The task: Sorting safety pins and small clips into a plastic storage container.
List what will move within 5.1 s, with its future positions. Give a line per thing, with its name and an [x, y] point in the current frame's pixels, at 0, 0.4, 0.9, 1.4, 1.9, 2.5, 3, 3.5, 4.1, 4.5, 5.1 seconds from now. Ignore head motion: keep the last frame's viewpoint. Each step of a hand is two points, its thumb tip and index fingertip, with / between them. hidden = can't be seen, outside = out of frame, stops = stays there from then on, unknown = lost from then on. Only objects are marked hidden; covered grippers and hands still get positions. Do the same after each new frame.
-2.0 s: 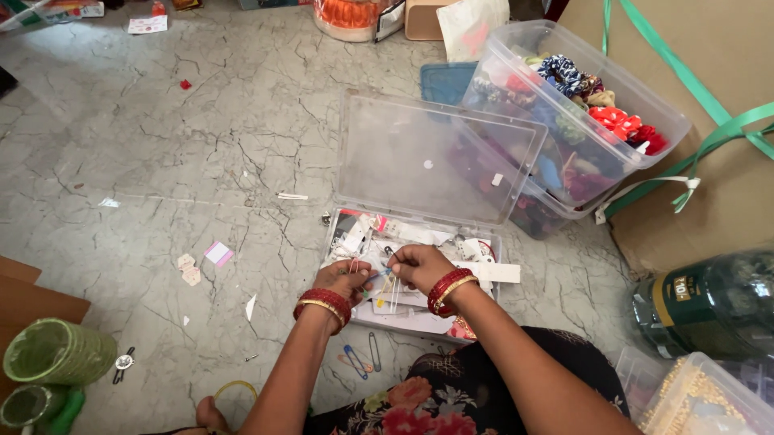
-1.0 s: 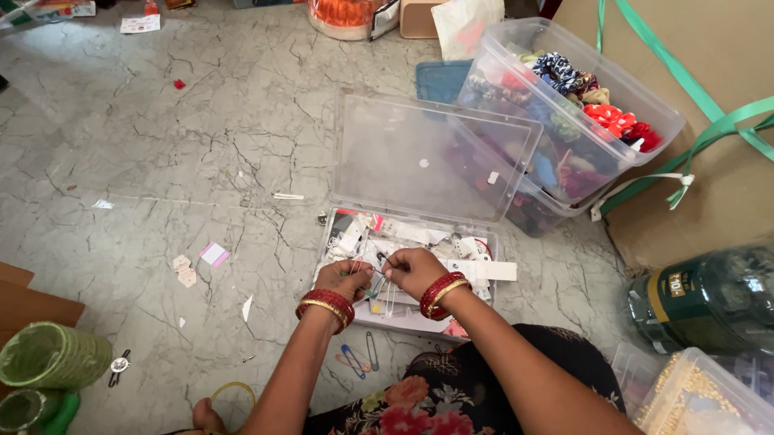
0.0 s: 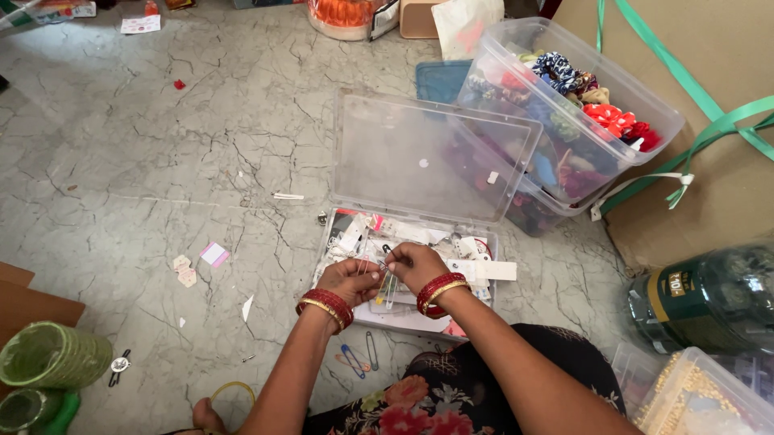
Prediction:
bunch of coloured safety pins on a black pin: [386, 278] [396, 265] [393, 268] [383, 275] [381, 278] [388, 271] [385, 274] [384, 276] [381, 276] [382, 265] [396, 255]
pink safety pin: [360, 267] [362, 267] [334, 257] [359, 262] [358, 261] [369, 259] hidden hidden hidden hidden hidden
left hand: [377, 273]/[375, 271] [374, 280]/[376, 268] [357, 265]/[349, 254] [374, 271]/[373, 264] [372, 269]/[371, 264] [378, 267]/[373, 255] [370, 263]/[380, 263] [370, 263]/[376, 264] [376, 270]/[376, 267] [381, 272]/[377, 266] [360, 351]/[376, 318]
right hand: [391, 266]/[390, 262] [403, 251]/[400, 251] [397, 255]/[395, 255] [387, 264]/[389, 266] [384, 264]/[385, 265] [392, 261]/[388, 255] [389, 260]/[385, 260] [386, 262]/[385, 262] [385, 262]/[379, 255] [384, 254]/[374, 255] [399, 233]/[386, 239]

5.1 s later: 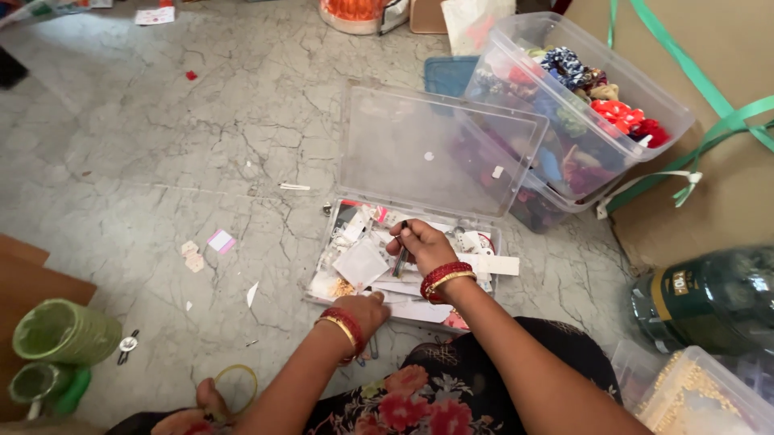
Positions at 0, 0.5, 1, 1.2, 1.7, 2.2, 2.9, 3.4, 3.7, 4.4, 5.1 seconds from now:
bunch of coloured safety pins on a black pin: [402, 251] [406, 258] [409, 257] [408, 259] [409, 258] [409, 262] [404, 264] [403, 266] [413, 249] [406, 273] [401, 293]
clear flat plastic box with hinged lid: [418, 227] [418, 227] [418, 227] [418, 227] [421, 227] [379, 245] [374, 252] stops
few large blue, pink and grey safety pins: [366, 350] hidden hidden hidden hidden hidden hidden hidden hidden hidden [360, 288]
left hand: [362, 345]/[379, 314] [347, 359]/[360, 347] [373, 379]/[384, 366] [384, 375]/[395, 366] [367, 307]/[365, 302] [357, 355]/[357, 344] [392, 258]/[392, 248] [458, 338]/[450, 201] [401, 271]/[388, 171] [371, 217]/[365, 179] [362, 296]/[362, 283]
right hand: [405, 230]/[393, 235] [405, 234]/[394, 238] [408, 231]/[397, 236] [408, 232]/[396, 236] [409, 231]/[398, 236] [404, 240]/[396, 245] [402, 243]/[395, 243] [404, 237]/[394, 240] [388, 233]/[378, 235] [399, 266]/[391, 269] [392, 269]/[388, 276]

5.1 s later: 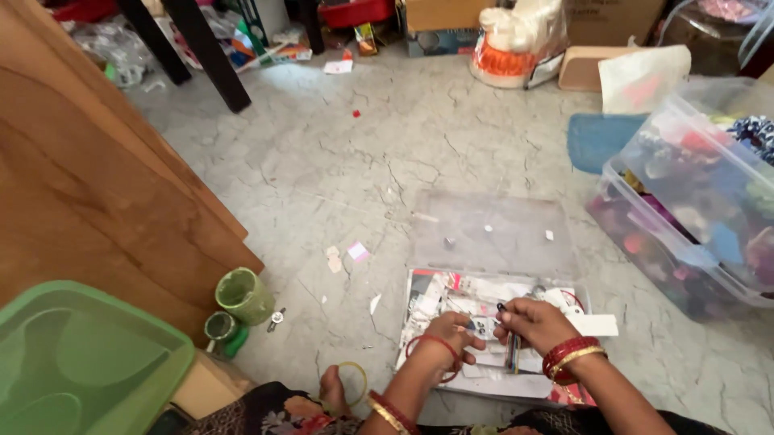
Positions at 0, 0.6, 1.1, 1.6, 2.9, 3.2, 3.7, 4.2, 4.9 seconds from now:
bunch of coloured safety pins on a black pin: [512, 342] [514, 352] [501, 356] [504, 357] [499, 358] [498, 359] [492, 353] [508, 340] [497, 350]
left hand: [470, 336]/[470, 322] [483, 332]/[481, 331] [478, 341]/[473, 334] [478, 349]/[478, 332] [484, 346]/[482, 334] [487, 344]/[482, 337] [471, 336]/[469, 336] [449, 325]/[456, 320] [456, 324]/[460, 312]
right hand: [505, 315]/[499, 322] [500, 323]/[503, 331] [489, 330]/[491, 337] [491, 330]/[492, 337] [497, 327]/[501, 327] [496, 325]/[506, 322] [494, 329]/[499, 327] [506, 332]/[510, 326] [510, 337]/[512, 335]

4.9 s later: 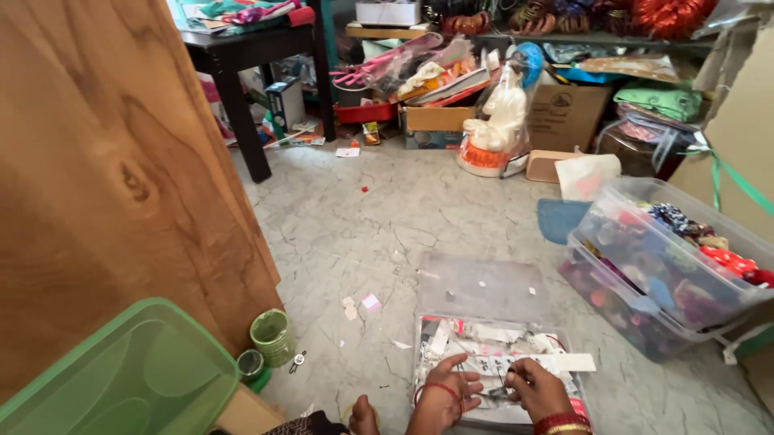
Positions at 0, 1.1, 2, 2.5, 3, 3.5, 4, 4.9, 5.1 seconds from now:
bunch of coloured safety pins on a black pin: [499, 388] [495, 404] [493, 411] [493, 406] [486, 403] [486, 404] [487, 403] [489, 390] [492, 391]
left hand: [461, 366]/[464, 356] [476, 376]/[467, 372] [480, 389]/[477, 379] [479, 388]/[474, 381] [453, 369]/[453, 358] [460, 365]/[463, 360] [460, 369]/[461, 364] [481, 387]/[486, 374] [487, 386]/[492, 381]
right hand: [510, 376]/[511, 375] [500, 383]/[501, 385] [500, 385]/[500, 390] [499, 380]/[500, 382] [488, 387]/[488, 389] [490, 386]/[489, 388] [490, 384]/[489, 387] [497, 376]/[495, 376] [498, 376]/[497, 376]

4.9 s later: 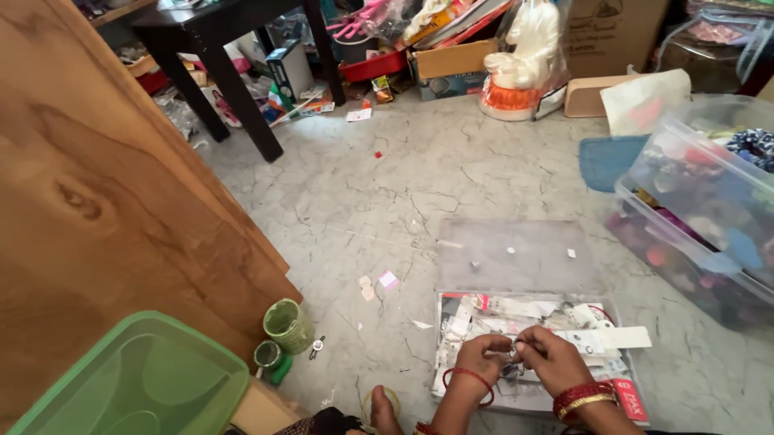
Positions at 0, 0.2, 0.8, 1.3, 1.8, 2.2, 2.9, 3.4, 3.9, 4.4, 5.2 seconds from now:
bunch of coloured safety pins on a black pin: [512, 360] [514, 361] [517, 360] [516, 358] [518, 349] [515, 354] [519, 366] [520, 378] [520, 376] [481, 344] [486, 344]
left hand: [503, 356]/[508, 343] [508, 357]/[514, 351] [515, 363]/[513, 355] [525, 378]/[519, 361] [523, 358]/[520, 339] [528, 367]/[520, 349] [520, 359]/[527, 357] [522, 366]/[523, 380] [529, 373]/[526, 379] [481, 333]/[481, 338] [506, 345]/[497, 338]
right hand: [519, 346]/[518, 346] [521, 346]/[520, 345] [521, 342]/[522, 342] [526, 338]/[524, 342] [539, 330]/[535, 335] [540, 332]/[533, 336] [533, 331]/[528, 335] [520, 345]/[518, 346] [516, 343]/[511, 340] [508, 365]/[504, 363] [517, 359]/[519, 360]

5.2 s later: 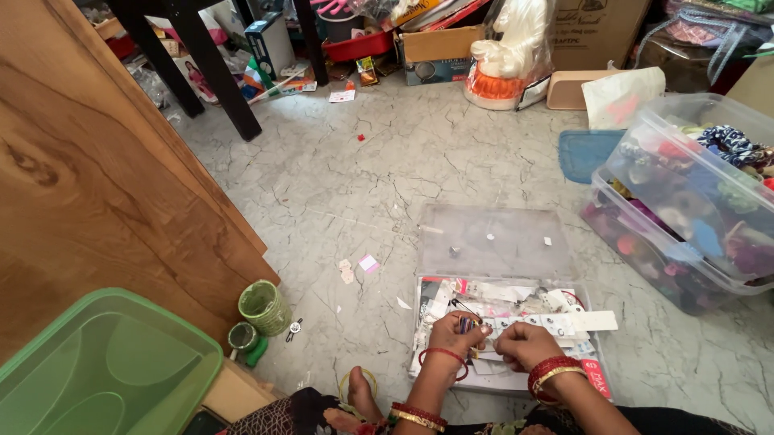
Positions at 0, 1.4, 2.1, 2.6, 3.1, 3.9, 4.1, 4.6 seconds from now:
left hand: [489, 330]/[480, 322] [483, 327]/[479, 324] [478, 325]/[474, 321] [470, 319]/[460, 319] [469, 314]/[461, 312] [469, 317]/[461, 319] [468, 317]/[462, 322] [474, 320]/[466, 324]
right hand: [498, 343]/[500, 344] [493, 343]/[487, 348] [497, 332]/[498, 328] [481, 349]/[488, 347] [492, 339]/[494, 334] [483, 343]/[487, 340] [484, 343]/[485, 337] [480, 346]/[491, 347]

